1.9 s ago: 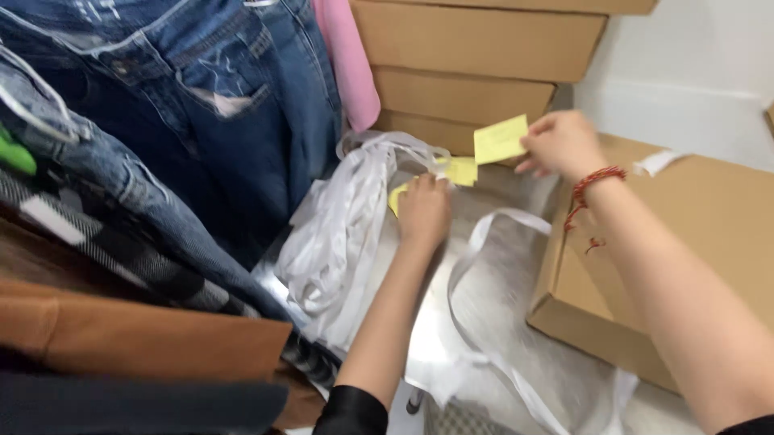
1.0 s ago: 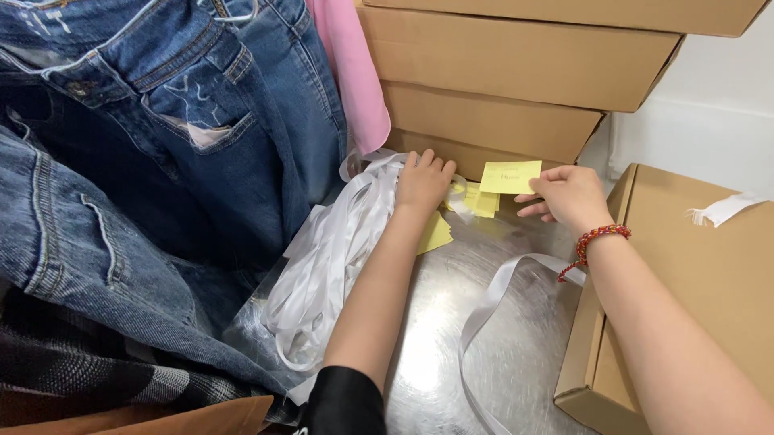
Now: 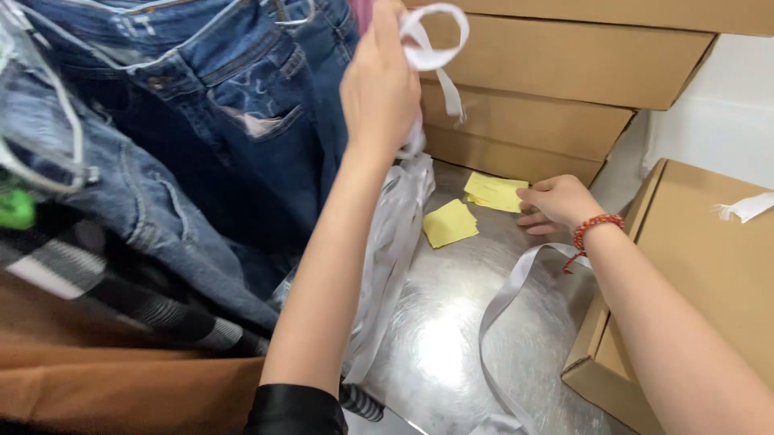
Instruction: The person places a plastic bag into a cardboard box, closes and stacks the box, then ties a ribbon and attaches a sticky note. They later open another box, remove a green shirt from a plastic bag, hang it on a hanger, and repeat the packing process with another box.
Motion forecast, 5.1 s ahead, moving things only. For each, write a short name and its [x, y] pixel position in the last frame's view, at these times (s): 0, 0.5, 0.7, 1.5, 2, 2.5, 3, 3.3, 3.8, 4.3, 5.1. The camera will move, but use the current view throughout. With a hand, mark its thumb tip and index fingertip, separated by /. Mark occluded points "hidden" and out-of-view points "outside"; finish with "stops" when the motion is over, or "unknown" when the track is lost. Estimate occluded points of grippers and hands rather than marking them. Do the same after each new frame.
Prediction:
bundle of white ribbons: [393, 217] [382, 252] [382, 250] [378, 254] [379, 253] [369, 260] stops
long white ribbon: [496, 314] [496, 314] [496, 314] [496, 314] [496, 314] [496, 314] [496, 314] [496, 314] [496, 314] [496, 314] [639, 386]
flat cardboard box: [689, 296] [689, 296] [689, 296] [689, 296] [689, 296] [689, 296] outside outside outside outside outside
left hand: [398, 60]/[403, 19] [352, 195]/[355, 191] [348, 192]/[355, 186] [378, 187]/[374, 180] [394, 208]/[373, 164] [491, 242]/[474, 200] [680, 300]/[612, 231] [705, 308]/[622, 239] [652, 279]/[617, 252] [546, 298]/[578, 303] [720, 391]/[677, 334]
right hand: [519, 191]/[520, 202] [523, 198]/[537, 188] [523, 197]/[535, 189] [523, 197]/[525, 193] [517, 195]/[526, 187] [570, 184]/[566, 173] [745, 240]/[746, 214] [741, 204]/outside outside outside outside

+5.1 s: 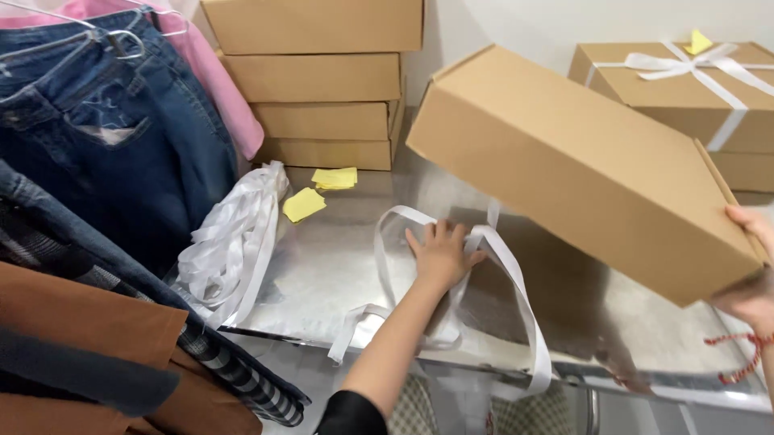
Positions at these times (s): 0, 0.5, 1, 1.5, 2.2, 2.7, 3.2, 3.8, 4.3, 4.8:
long white ribbon: [466, 284] [361, 309] outside outside outside outside outside outside outside outside
flat cardboard box: [587, 169] [534, 225] [413, 328] hidden hidden hidden hidden hidden hidden hidden
left hand: [485, 253]/[464, 233] [283, 284]/[281, 280] outside outside outside outside outside outside outside outside
right hand: [727, 209]/[702, 209] [617, 280]/[626, 208] unknown

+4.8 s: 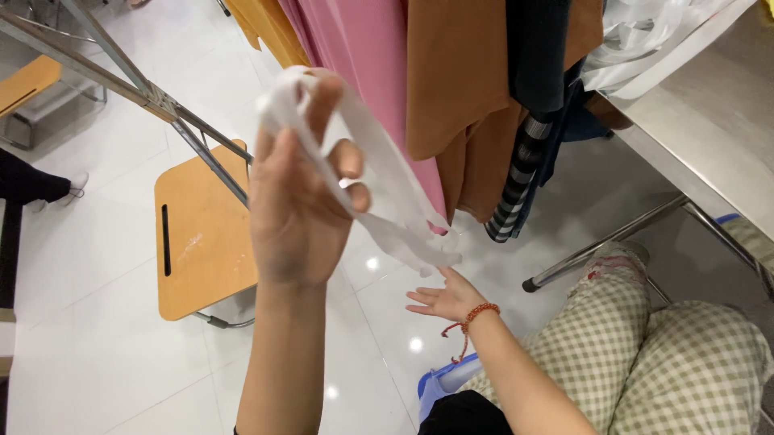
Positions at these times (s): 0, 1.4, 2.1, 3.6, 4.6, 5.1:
long white ribbon: [363, 169] [464, 160] [437, 140] [408, 212] [450, 235] [490, 207]
left hand: [284, 134]/[301, 91] [405, 174]/[422, 165] [293, 150]/[293, 167] [369, 173]/[384, 171] [453, 235]/[444, 244] [498, 246]/[532, 258]
right hand: [436, 263]/[432, 267] [508, 160]/[485, 153] [590, 112]/[578, 127] [439, 203]/[388, 209] [445, 226]/[429, 225] [493, 152]/[485, 126]

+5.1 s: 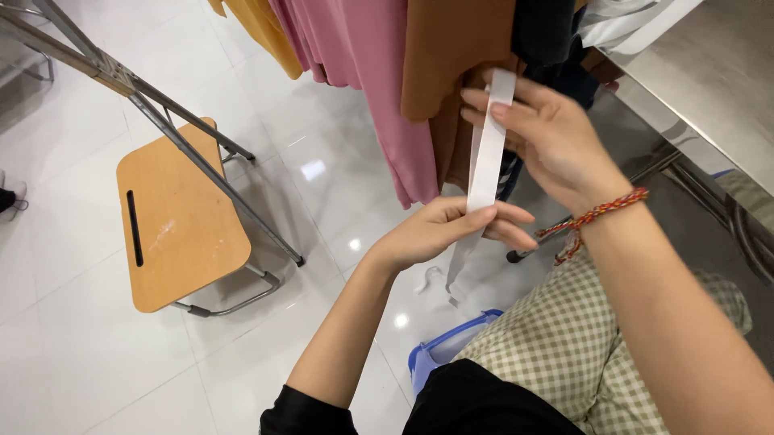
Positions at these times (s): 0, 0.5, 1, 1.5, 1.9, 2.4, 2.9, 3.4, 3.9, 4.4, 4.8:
long white ribbon: [486, 169] [416, 190] [397, 209] [459, 201] [488, 201] [479, 201] [516, 184] [673, 186] outside outside outside
left hand: [498, 208]/[532, 220] [381, 107]/[418, 97] [305, 133]/[327, 118] [416, 188]/[441, 188] [438, 230]/[486, 242] [512, 258]/[474, 174] [564, 213]/[550, 205] [574, 261]/[570, 280] [564, 127]/[577, 131] outside outside
right hand: [488, 111]/[478, 84] [467, 219]/[436, 247] [466, 273]/[467, 277] [446, 190]/[432, 192] [495, 153]/[480, 135] [470, 190]/[452, 184] [519, 160]/[496, 152] outside outside outside outside

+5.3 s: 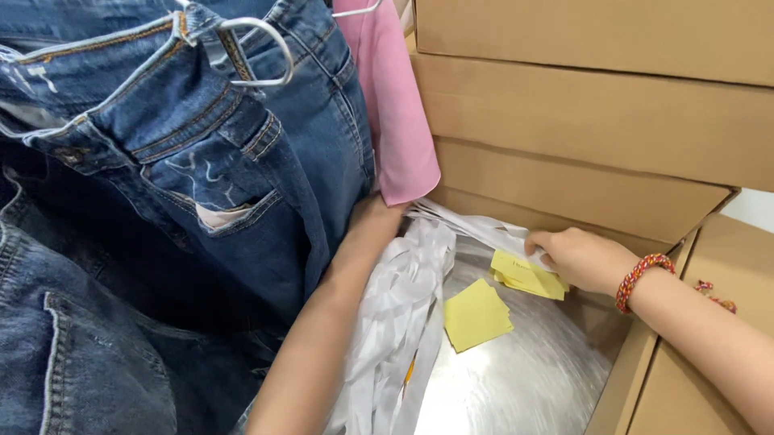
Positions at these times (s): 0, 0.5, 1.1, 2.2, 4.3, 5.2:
long white ribbon: [478, 230] [472, 231] [480, 234] [521, 295] stops
flat cardboard box: [701, 350] [701, 350] [701, 350] outside outside outside
left hand: [407, 218]/[414, 211] [407, 228]/[414, 222] [406, 221]/[410, 211] [558, 390]/[525, 413] outside outside/[575, 387]
right hand: [547, 258]/[537, 254] [542, 261]/[531, 267] [541, 242]/[534, 239] outside outside unknown

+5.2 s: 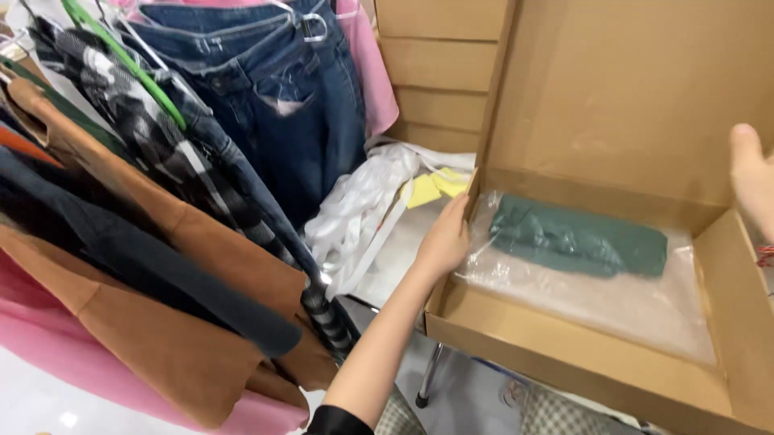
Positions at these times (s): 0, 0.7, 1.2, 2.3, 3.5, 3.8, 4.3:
flat cardboard box: [611, 230] [628, 257] stops
clear plastic bag with green shirt: [580, 260] [577, 259] [598, 240] [704, 265] [706, 225] [747, 254] [748, 323]
left hand: [460, 226]/[465, 200] [485, 299]/[505, 236] [491, 236]/[510, 199] [476, 119]/[497, 101] [502, 91]/[511, 26] [494, 122]/[576, 94] [613, 138]/[591, 146]

